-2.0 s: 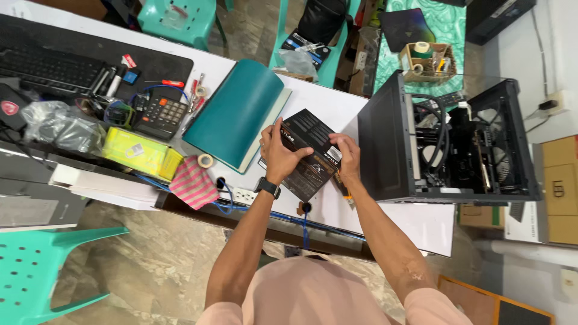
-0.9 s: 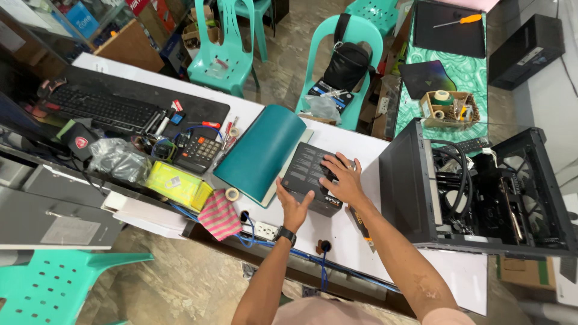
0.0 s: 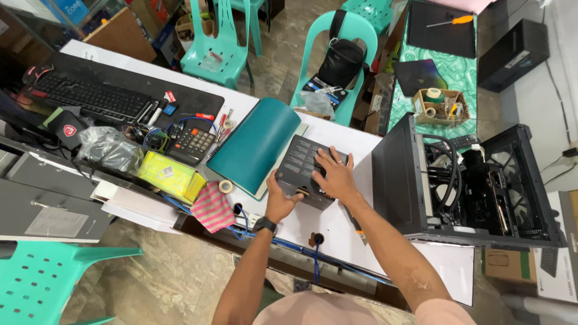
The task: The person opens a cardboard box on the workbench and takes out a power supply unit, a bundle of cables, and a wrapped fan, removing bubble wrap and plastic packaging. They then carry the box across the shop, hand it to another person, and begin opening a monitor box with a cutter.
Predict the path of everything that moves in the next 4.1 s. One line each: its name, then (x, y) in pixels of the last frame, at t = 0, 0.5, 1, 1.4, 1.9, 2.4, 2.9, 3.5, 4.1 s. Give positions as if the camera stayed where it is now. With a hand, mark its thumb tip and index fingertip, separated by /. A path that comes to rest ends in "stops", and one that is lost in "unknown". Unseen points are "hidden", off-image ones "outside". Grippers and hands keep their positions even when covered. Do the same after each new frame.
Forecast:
white paper leaflets: hidden hidden (311, 167) (311, 167) (311, 167) (311, 157) (346, 155) (357, 159) (346, 164)
left hand: (303, 194)/(278, 167) (296, 182)/(279, 165) (298, 181)/(275, 164) (295, 186)/(290, 166) (262, 163)/(260, 147) (272, 163)/(274, 157) (294, 169)/(296, 156) (305, 184)/(307, 178) (314, 196)/(308, 190)
right hand: (310, 171)/(313, 153) (298, 195)/(308, 156) (311, 170)/(316, 156) (336, 115)/(343, 113) (324, 148)/(342, 123) (313, 178)/(320, 145) (349, 165)/(350, 167) (356, 165)/(355, 163) (343, 179)/(345, 176)

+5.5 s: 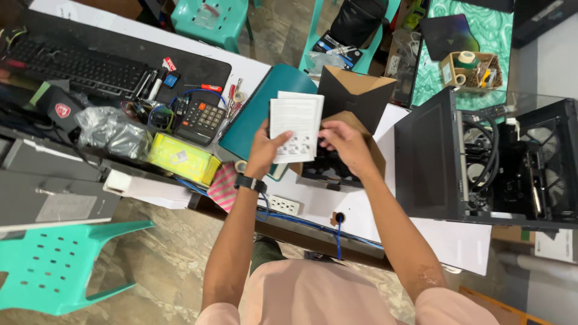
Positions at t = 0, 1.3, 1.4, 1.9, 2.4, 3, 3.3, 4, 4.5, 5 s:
white paper leaflets: (295, 127) (281, 133) (280, 133) (279, 126) stops
bubble-wrapped power supply with black cable bundle: (327, 164) (325, 147) (326, 146) (331, 135) (340, 125) (338, 123) (325, 122) (311, 131) stops
left hand: (290, 133)/(281, 118) (276, 139)/(270, 108) (277, 138)/(269, 106) (301, 136)/(297, 115) (297, 158)/(303, 139) (307, 147)/(304, 132) (334, 133)/(337, 132) (302, 130)/(311, 131) (297, 131)/(312, 133) (294, 129)/(309, 132)
right hand: (327, 133)/(323, 129) (330, 168)/(336, 145) (332, 167)/(338, 147) (333, 151)/(342, 136) (344, 141)/(351, 132) (337, 138)/(343, 130) (330, 128)/(333, 125) (324, 172)/(325, 172) (316, 175)/(320, 167) (323, 168)/(315, 155)

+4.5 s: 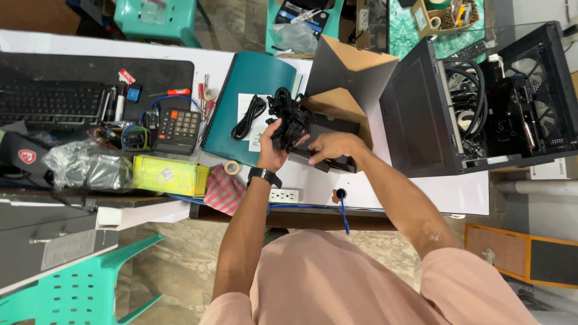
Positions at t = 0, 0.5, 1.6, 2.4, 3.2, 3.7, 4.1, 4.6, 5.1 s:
black cardboard power supply box: (334, 126) (337, 126) (335, 125) (332, 141) (329, 136) (325, 141) (325, 144) (327, 147) (333, 150)
bubble-wrapped power supply with black cable bundle: (289, 120) (288, 118) (285, 121) (303, 128) (314, 133) (316, 146) (321, 148) (341, 150) (361, 147)
left hand: (278, 119)/(295, 117) (275, 118)/(291, 117) (271, 119)/(291, 117) (273, 119)/(290, 118) (312, 143)/(307, 123) (301, 135)/(297, 133) (297, 149)/(290, 118) (294, 152)/(287, 118) (304, 163)/(304, 130)
right hand: (308, 158)/(310, 148) (313, 149)/(303, 137) (330, 133)/(333, 120) (314, 174)/(316, 166) (315, 101)/(304, 106) (305, 108)/(298, 114) (311, 112)/(304, 119) (345, 120)/(340, 124) (379, 113)/(366, 127)

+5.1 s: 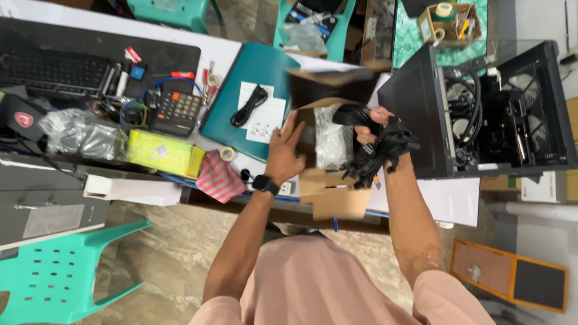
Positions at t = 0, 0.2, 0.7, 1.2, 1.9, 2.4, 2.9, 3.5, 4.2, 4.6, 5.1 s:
black cardboard power supply box: (329, 144) (336, 144) (329, 155) (330, 156) (326, 151) (335, 136) (335, 131) (350, 130) (361, 124) stops
bubble-wrapped power supply with black cable bundle: (357, 143) (357, 140) (367, 143) (365, 145) (364, 144) (363, 136) (374, 132) (383, 117) (296, 108) (295, 120) (292, 125)
left hand: (299, 156)/(303, 122) (303, 157)/(304, 119) (299, 157)/(299, 122) (300, 148)/(304, 131) (302, 142)/(302, 113) (306, 147)/(304, 110) (326, 162)/(315, 103) (317, 139)/(323, 92) (261, 135)/(272, 127) (266, 119)/(287, 127) (269, 104)/(267, 94)
right hand: (376, 111)/(363, 123) (378, 110)/(372, 122) (398, 108)/(387, 131) (394, 110)/(379, 126) (403, 99)/(376, 117) (381, 93)/(379, 113) (394, 87)/(384, 106) (431, 78)/(416, 94) (321, 52)/(320, 65) (319, 88)/(314, 86) (313, 93)/(306, 94)

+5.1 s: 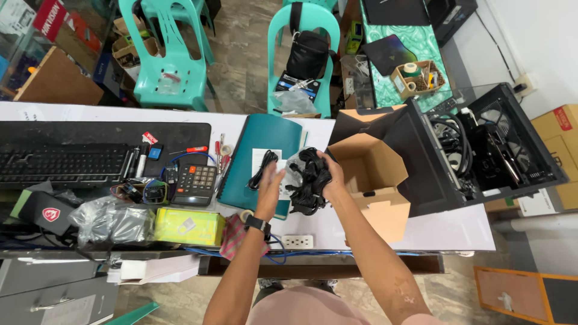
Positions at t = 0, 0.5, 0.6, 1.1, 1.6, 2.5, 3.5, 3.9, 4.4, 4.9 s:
black cardboard power supply box: (368, 172) (368, 172) (368, 172) (364, 172) (369, 180) (380, 183) stops
bubble-wrapped power supply with black cable bundle: (306, 181) (313, 178) (315, 180) (322, 178) stops
left hand: (284, 165)/(279, 156) (329, 181)/(294, 149) (330, 184)/(297, 152) (344, 184)/(318, 157) (357, 185)/(353, 169) (354, 180)/(352, 165) (351, 179)/(350, 164) (350, 178)/(350, 164) (364, 181)/(364, 161) (366, 163)/(361, 154)
right hand: (320, 150)/(313, 152) (327, 149)/(311, 156) (325, 154)/(315, 159) (349, 179)/(354, 162) (337, 202)/(339, 192) (326, 200)/(329, 195) (329, 203)/(334, 204) (347, 199)/(346, 198) (370, 164)/(365, 159) (382, 156)/(375, 153)

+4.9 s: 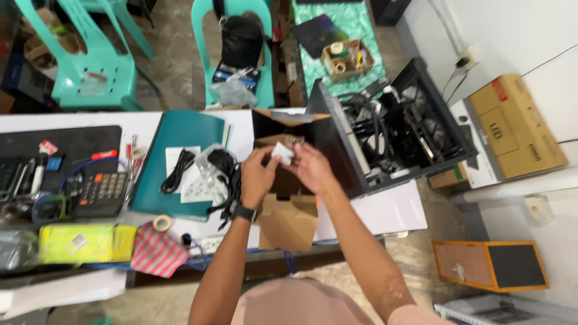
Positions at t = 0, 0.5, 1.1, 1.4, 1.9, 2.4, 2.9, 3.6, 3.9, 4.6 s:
small white sachet: (283, 153) (272, 149) (273, 154) (276, 157) (279, 158) (283, 162) (292, 152) (287, 176) (287, 176) hidden
small clear bag of screws: (296, 147) (297, 145) (299, 150) hidden hidden hidden hidden (298, 171) stops
left hand: (280, 155)/(274, 145) (269, 151)/(268, 148) (271, 155)/(266, 142) (275, 158)/(270, 145) (283, 167)/(277, 151) (284, 170)/(278, 150) (262, 160)/(260, 147) (271, 186)/(260, 170) (253, 188)/(261, 168) (261, 183)/(255, 178)
right hand: (299, 145)/(292, 143) (299, 145)/(295, 144) (303, 155)/(300, 150) (293, 160)/(298, 149) (287, 165)/(286, 163) (285, 163)/(282, 161) (297, 154)/(301, 143) (323, 172)/(320, 167) (306, 178)/(300, 173) (320, 165)/(310, 160)

